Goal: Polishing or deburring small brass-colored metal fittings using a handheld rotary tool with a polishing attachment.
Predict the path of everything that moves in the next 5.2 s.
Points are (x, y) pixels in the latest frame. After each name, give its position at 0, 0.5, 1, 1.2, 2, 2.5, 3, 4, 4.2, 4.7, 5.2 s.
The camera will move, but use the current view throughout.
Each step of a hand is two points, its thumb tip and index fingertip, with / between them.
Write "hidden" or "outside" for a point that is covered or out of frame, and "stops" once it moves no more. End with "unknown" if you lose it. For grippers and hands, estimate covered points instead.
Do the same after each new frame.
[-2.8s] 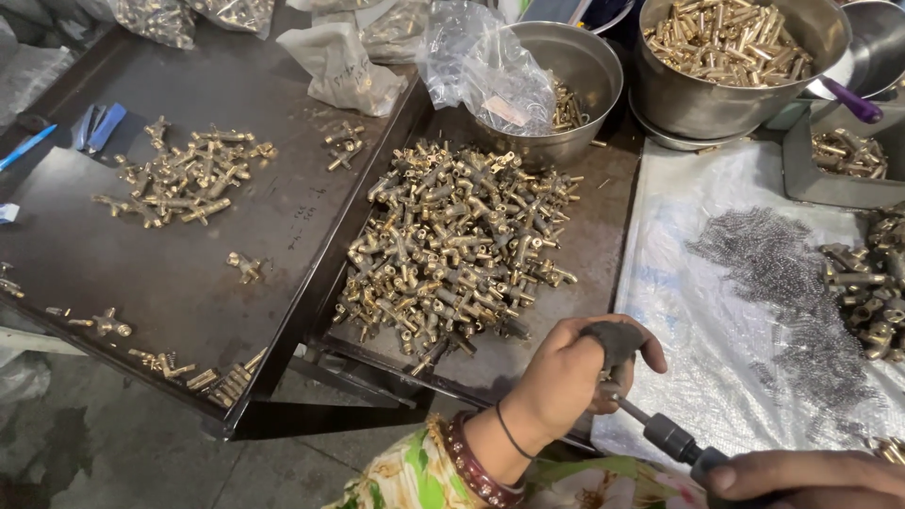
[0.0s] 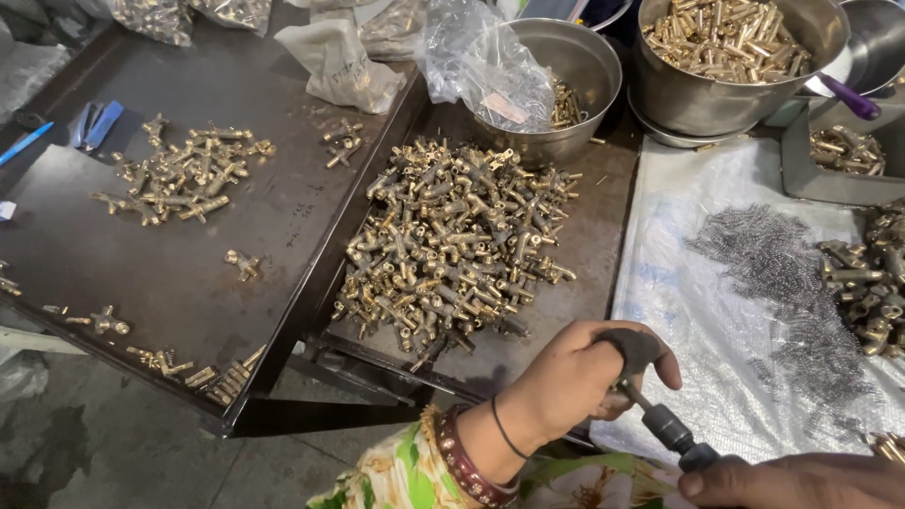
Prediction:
grey handheld rotary tool: hidden (746, 480) (751, 476) (768, 461) (782, 451) (744, 444) (713, 450) (748, 450) (751, 451) (763, 446) (745, 449)
brass valve fitting: (619, 382) (608, 367) (611, 371) (614, 368) (611, 372) (431, 226) hidden hidden hidden hidden hidden
brass valve fitting: hidden hidden hidden hidden hidden hidden hidden (581, 360) (580, 358) (590, 370) (284, 199)
left hand: (644, 341)/(667, 379) (630, 313)/(657, 358) (627, 311)/(660, 354) (623, 322)/(658, 345) (610, 336)/(652, 339) (406, 245)/(419, 206) (454, 256)/(439, 221) (589, 313)/(611, 359) (582, 303)/(617, 352) (591, 334)/(623, 347) (398, 230)/(385, 188)

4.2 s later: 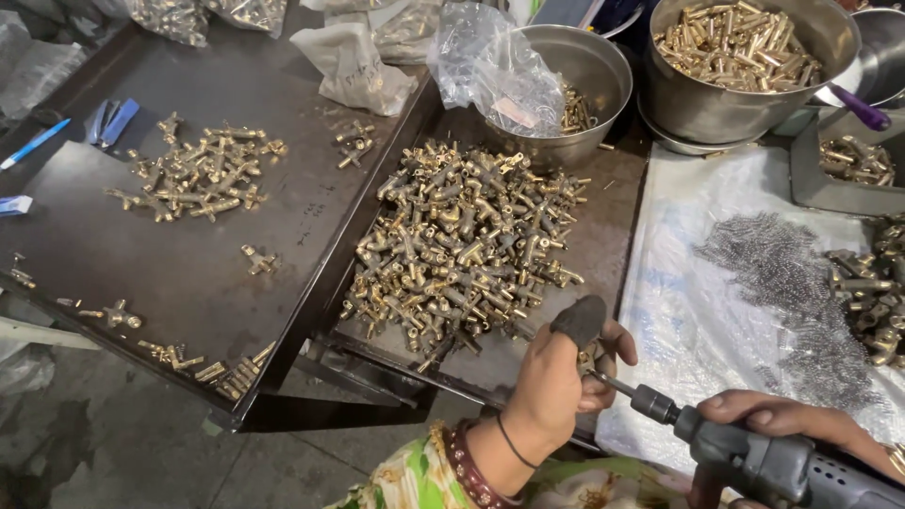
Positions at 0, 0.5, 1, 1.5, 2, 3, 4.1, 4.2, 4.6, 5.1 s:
grey handheld rotary tool: (759, 458) (771, 453) (753, 456) (768, 451) (759, 461) (724, 491) (733, 495) (737, 499) (772, 490) (764, 470)
brass valve fitting: (587, 362) (597, 375) (294, 199) (285, 155) stops
brass valve fitting: hidden hidden hidden (515, 285) (592, 367) (605, 381) (273, 199) stops
brass valve fitting: hidden hidden hidden hidden hidden hidden hidden (580, 355) (579, 297) (607, 368)
left hand: (590, 307)/(625, 357) (599, 338)/(632, 352) (407, 231)/(395, 189) (527, 266)/(532, 273) (602, 320)/(616, 368) (628, 339)/(642, 380) (583, 388)/(598, 351) (581, 397)/(584, 346) (591, 326)/(601, 310) (619, 325)/(631, 369)
right hand: (750, 488)/(756, 414) (751, 476)/(759, 410) (757, 485)/(750, 417) (754, 481)/(758, 416) (759, 495)/(754, 419) (745, 508)/(716, 488) (779, 505)/(726, 463) (785, 506)/(731, 467) outside/(756, 462) (771, 493)/(760, 423)

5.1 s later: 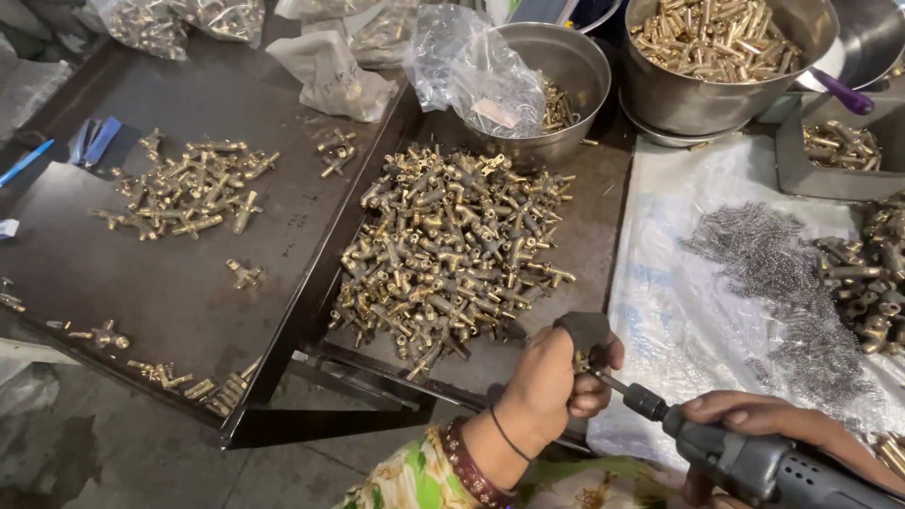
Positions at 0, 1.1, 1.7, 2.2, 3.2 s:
grey handheld rotary tool: (738, 458) (765, 416) (735, 429) (733, 444) (729, 433)
brass valve fitting: (584, 363) (369, 206) hidden hidden hidden
brass valve fitting: hidden hidden hidden (526, 297) (579, 362)
left hand: (594, 320)/(607, 364) (409, 238)/(397, 206) (514, 307)/(509, 282) (529, 366)/(532, 339) (589, 317)/(603, 360)
right hand: (746, 480)/(733, 411) (749, 449)/(754, 387) (711, 458)/(718, 390) (711, 462)/(715, 403) (707, 457)/(717, 394)

